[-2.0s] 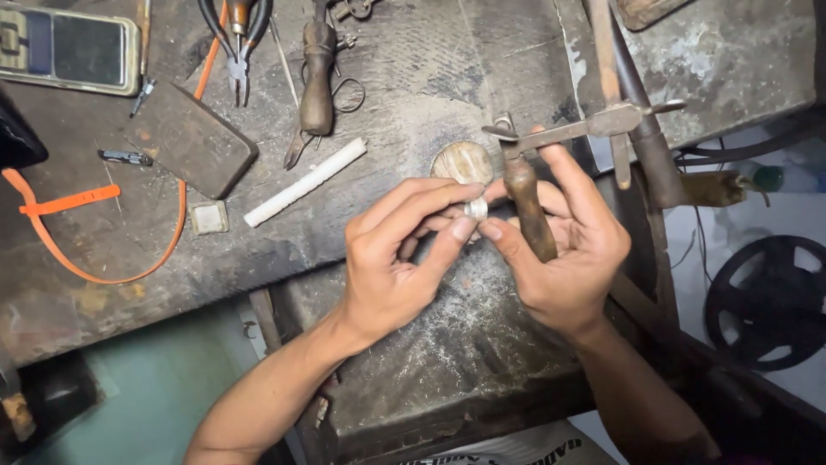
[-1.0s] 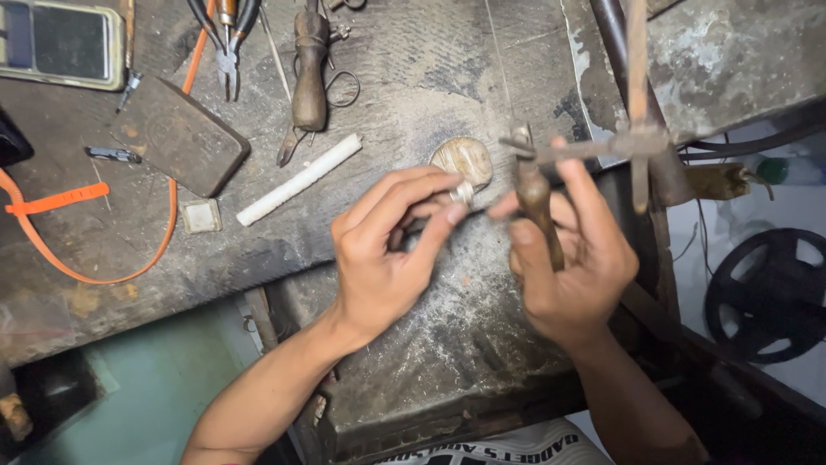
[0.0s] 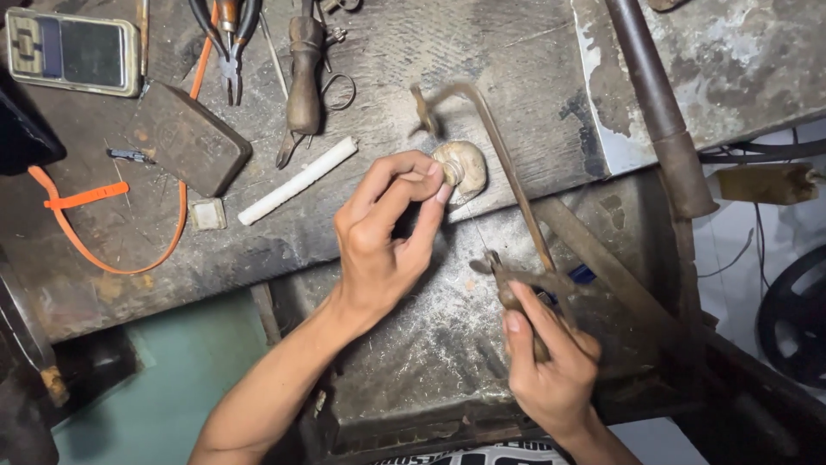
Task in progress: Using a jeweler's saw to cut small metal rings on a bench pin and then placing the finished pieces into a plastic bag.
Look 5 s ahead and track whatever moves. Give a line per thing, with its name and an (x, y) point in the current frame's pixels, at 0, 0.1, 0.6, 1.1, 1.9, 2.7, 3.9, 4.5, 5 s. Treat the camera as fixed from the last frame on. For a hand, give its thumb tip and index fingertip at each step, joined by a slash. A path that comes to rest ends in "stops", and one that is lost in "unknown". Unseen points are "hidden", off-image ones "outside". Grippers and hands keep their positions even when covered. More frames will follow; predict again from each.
jeweler's saw with wooden handle: (532, 276) (533, 276) (530, 276) (530, 266) (537, 287) (605, 259) (607, 162) (614, 164) (614, 171)
small silver ring: (448, 172) (447, 171) (446, 174) (446, 172) (447, 174) hidden (474, 235) (479, 232) (480, 228)
left hand: (442, 184)/(438, 185) (441, 185)/(436, 189) (442, 186)/(434, 191) (440, 185)/(434, 191) (441, 186)/(435, 193) (449, 196)/(457, 168) (476, 258)/(472, 219) (479, 255)/(456, 191) (478, 246)/(454, 182)
right hand: (509, 314)/(518, 287) (514, 317)/(519, 287) (505, 315)/(509, 284) (507, 303)/(513, 273) (513, 327)/(518, 299) (557, 300)/(568, 251) (492, 236)/(554, 179) stops

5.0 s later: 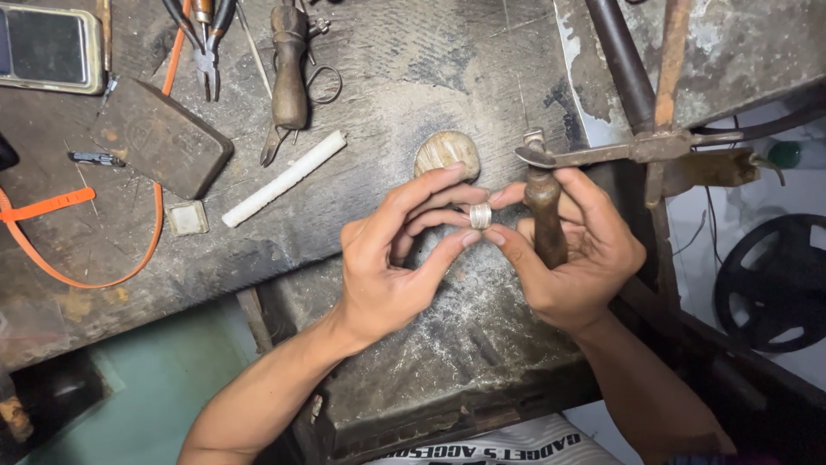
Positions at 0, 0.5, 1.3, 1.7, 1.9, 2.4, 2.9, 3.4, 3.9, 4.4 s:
jeweler's saw with wooden handle: (604, 154) (600, 140) (539, 120) stops
small silver ring: (480, 216) (467, 208) (425, 276) (440, 262) (445, 263) (532, 230) (513, 239) (511, 241) stops
small clear zip bag: hidden hidden hidden (388, 283) (389, 276) (443, 230) (451, 262) stops
left hand: (479, 234)/(455, 170) (469, 228)/(452, 186) (423, 278)/(418, 268) (384, 278)/(373, 246) (387, 279)/(384, 275) (490, 240)/(447, 209) (496, 248)/(454, 205) (490, 251)/(454, 207) (487, 254)/(450, 211) (483, 250)/(451, 213)
right hand: (492, 223)/(547, 170) (530, 200)/(548, 163) (434, 278)/(422, 270) (452, 256)/(441, 254) (457, 257)/(446, 252) (528, 235)/(539, 219) (516, 240)/(527, 232) (511, 242)/(523, 232) (501, 243)/(524, 238) (501, 249)/(529, 234)

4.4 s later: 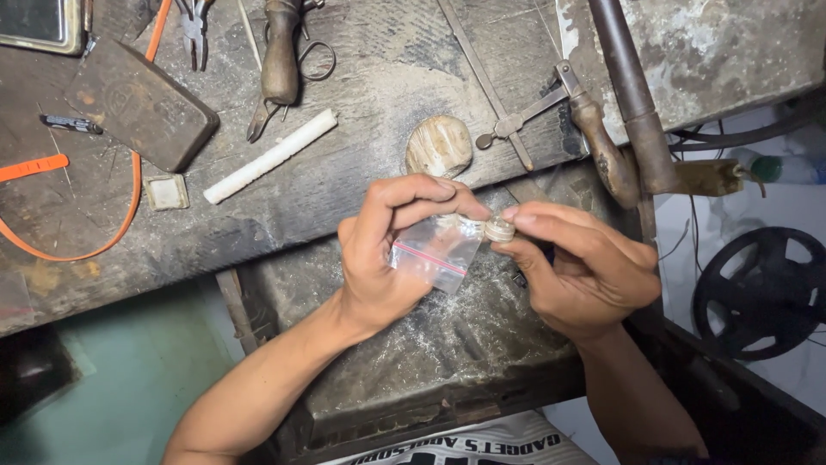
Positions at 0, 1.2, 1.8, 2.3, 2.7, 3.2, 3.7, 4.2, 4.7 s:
small silver ring: (499, 230) (496, 231) (494, 231) (494, 233) (491, 232) (490, 232) (492, 232) (492, 231) (479, 237)
small clear zip bag: (436, 249) (436, 252) (436, 255) (435, 251) (435, 257) (431, 255) (431, 252) (375, 277) (366, 273)
left hand: (472, 231)/(442, 191) (470, 232)/(439, 195) (459, 232)/(431, 203) (463, 231)/(429, 200) (462, 242)/(426, 208) (459, 238)/(426, 204) (465, 240)/(424, 203) (352, 275)/(366, 264) (477, 277)/(460, 221)
right hand: (490, 234)/(520, 219) (493, 223)/(511, 224) (491, 221)/(509, 224) (488, 228)/(508, 228) (489, 222)/(506, 227) (486, 228)/(504, 227) (483, 233)/(505, 225) (476, 235)/(505, 234) (467, 238)/(491, 241)

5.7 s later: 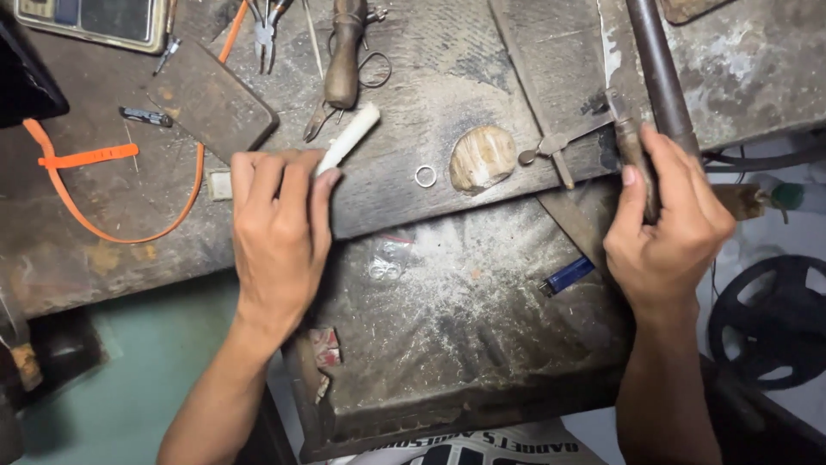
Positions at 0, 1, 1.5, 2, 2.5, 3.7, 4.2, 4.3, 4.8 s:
jeweler's saw with wooden handle: (578, 130) (510, 282) (590, 270) (595, 255) (560, 265) (562, 264) (572, 273) (573, 267) (575, 262)
small silver ring: (425, 176) (425, 176) (425, 176) (490, 160) (495, 151) stops
white wax stick: (336, 152) (395, 234) (281, 123) stops
left hand: (331, 166)/(320, 158) (374, 245)/(397, 230) (331, 160)/(319, 145) (495, 169)/(493, 146) (489, 160)/(484, 158) (481, 158)/(479, 159) stops
right hand: (639, 165)/(646, 128) (492, 303)/(494, 272) (552, 292)/(555, 263) (555, 306)/(544, 285) (537, 291)/(537, 270) (536, 303)/(536, 280) (551, 310)/(553, 286) (552, 305)/(547, 283) (553, 303)/(550, 277)

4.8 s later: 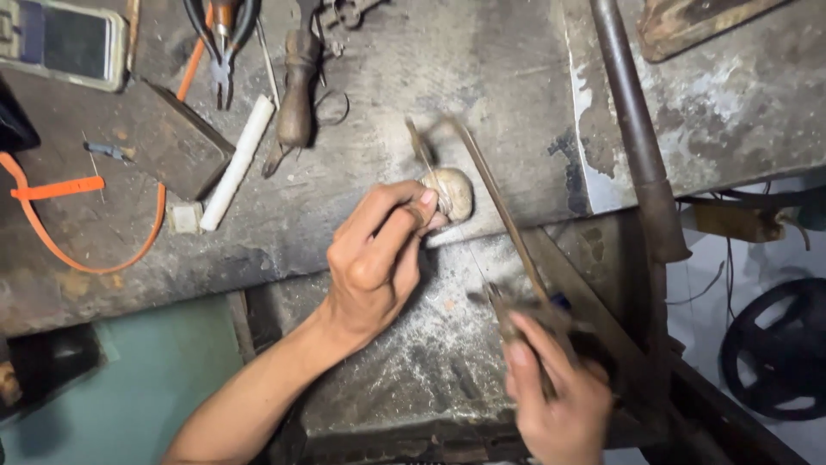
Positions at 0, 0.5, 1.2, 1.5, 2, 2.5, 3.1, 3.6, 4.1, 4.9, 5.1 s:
jeweler's saw with wooden handle: (537, 311) (522, 277) (528, 302) (529, 301) (523, 281) (537, 315) (539, 313) (532, 309) (524, 281) (537, 310) (536, 315)
right hand: (516, 351)/(517, 321) (503, 324)/(507, 291) (509, 352)/(512, 316) (511, 351)/(512, 314) (505, 328)/(506, 293) (517, 356)/(517, 326) (520, 360)/(522, 328) (514, 361)/(518, 325) (508, 330)/(509, 294) (524, 355)/(526, 320) (526, 357)/(526, 325)

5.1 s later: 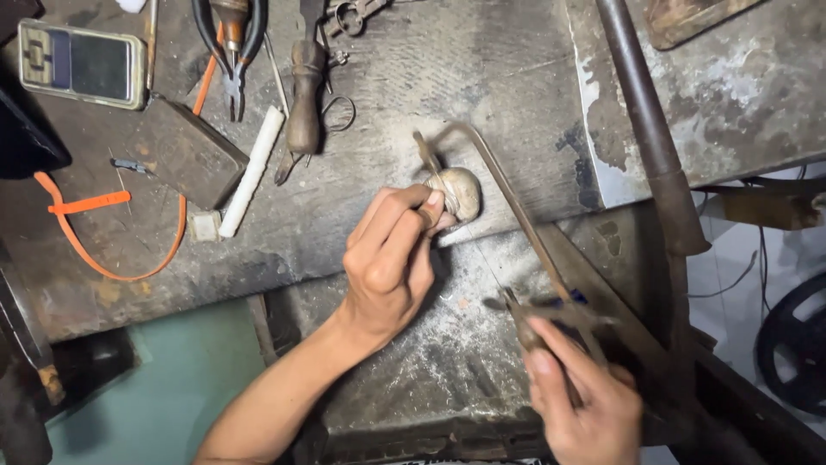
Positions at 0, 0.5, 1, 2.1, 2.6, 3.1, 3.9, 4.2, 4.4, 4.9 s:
jeweler's saw with wooden handle: (549, 313) (535, 282) (547, 309) (546, 307) (535, 281) (547, 305) (544, 309) (545, 312) (531, 281) (540, 291)
right hand: (539, 355)/(538, 323) (519, 334)/(521, 296) (536, 352)/(535, 319) (532, 351)/(533, 321) (519, 330)/(522, 293) (535, 353)/(534, 320) (526, 358)/(528, 325) (526, 358)/(527, 328) (514, 334)/(517, 297) (524, 336)/(522, 304)

